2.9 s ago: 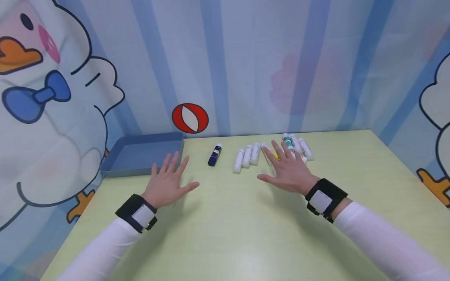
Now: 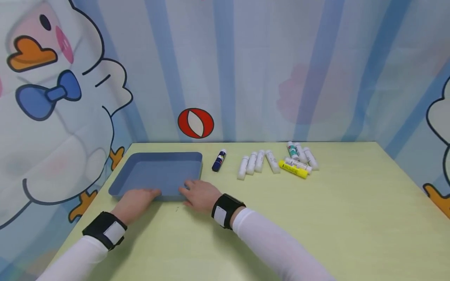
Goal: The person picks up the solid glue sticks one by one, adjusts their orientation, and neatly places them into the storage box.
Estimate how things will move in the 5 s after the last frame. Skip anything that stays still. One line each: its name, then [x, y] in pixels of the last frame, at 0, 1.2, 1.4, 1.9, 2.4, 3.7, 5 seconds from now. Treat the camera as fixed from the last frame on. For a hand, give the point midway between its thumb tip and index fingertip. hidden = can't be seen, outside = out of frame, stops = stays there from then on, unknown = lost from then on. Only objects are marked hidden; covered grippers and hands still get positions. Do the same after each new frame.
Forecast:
blue-gray storage tray: [158, 176] [175, 192] [179, 194] [191, 201] [213, 205] [261, 205] [262, 205]
left hand: [161, 193] [142, 187] [144, 189] [154, 195] [175, 199] [215, 202] [216, 200]
right hand: [185, 192] [211, 212] [215, 215] [229, 223] [252, 231] [302, 231] [299, 181]

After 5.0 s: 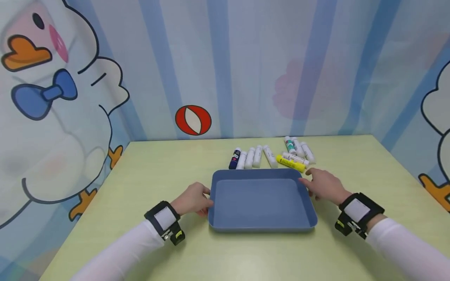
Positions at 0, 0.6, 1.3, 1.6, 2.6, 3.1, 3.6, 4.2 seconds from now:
dark blue glue stick: [235, 158] [235, 158] [235, 158] [238, 154] [230, 147] [230, 148] [248, 164] [250, 174]
left hand: [215, 196] [217, 194] [228, 158] [231, 161] [220, 155] [219, 154] [235, 164] [239, 172]
right hand: [296, 176] [295, 176] [295, 177] [295, 177] [295, 177] [286, 152] [251, 155] [247, 176]

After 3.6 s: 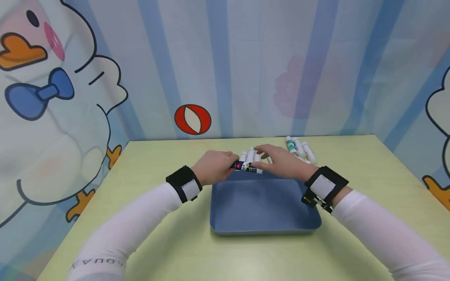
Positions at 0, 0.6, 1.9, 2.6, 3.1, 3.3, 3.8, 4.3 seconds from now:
dark blue glue stick: [247, 167] [249, 176] [227, 197] [219, 202] stops
left hand: [234, 165] [239, 173] [215, 188] stops
right hand: [251, 156] [247, 177] [228, 194] [221, 199] [224, 197] [230, 191] [257, 159] [282, 154]

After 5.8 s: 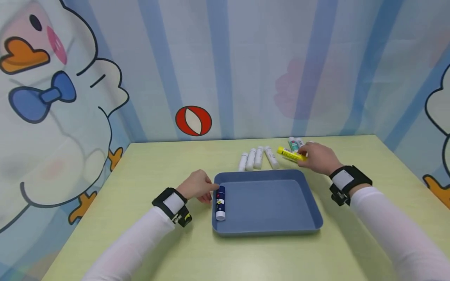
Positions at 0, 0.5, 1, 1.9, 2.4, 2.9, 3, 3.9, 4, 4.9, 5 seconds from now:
yellow glue stick: [292, 155] [273, 160] [256, 174] [252, 166] [254, 161] [252, 164] [253, 164] [236, 191] [235, 196] [230, 202] [230, 202]
white glue stick: [300, 143] [304, 144] [373, 140] stops
white glue stick: hidden [323, 153] [382, 142] stops
left hand: [217, 186] [229, 156] [242, 171] [240, 169] [243, 166] [241, 169] [239, 170] [219, 190] stops
right hand: [292, 158] [274, 162] [260, 173] [259, 160] [258, 154] [256, 155] [255, 156] [236, 175] [234, 179] [227, 190] [227, 190]

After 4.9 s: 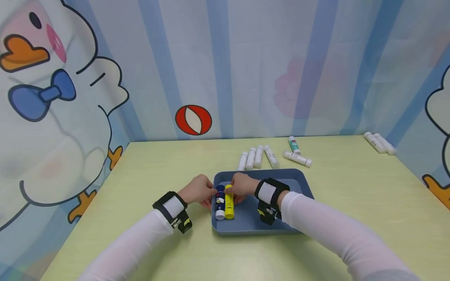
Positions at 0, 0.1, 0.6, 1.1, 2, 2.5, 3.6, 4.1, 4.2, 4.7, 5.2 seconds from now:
white glue stick: [375, 143] [375, 143] [375, 143] [375, 143] [375, 143] [375, 143] [368, 133] [364, 138] [364, 138] [358, 137] [339, 123]
right hand: [227, 189] [227, 189] [229, 183] [260, 153] [350, 143] [362, 146] [361, 150] [365, 151] [364, 151] [357, 153] [338, 140]

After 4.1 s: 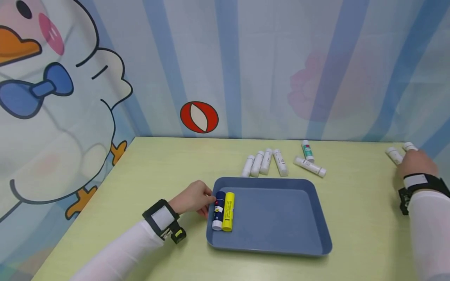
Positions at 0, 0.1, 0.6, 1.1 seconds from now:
white glue stick: [396, 156] [395, 157] [389, 157] [364, 141]
right hand: [393, 163] [392, 162] [383, 164] [360, 149]

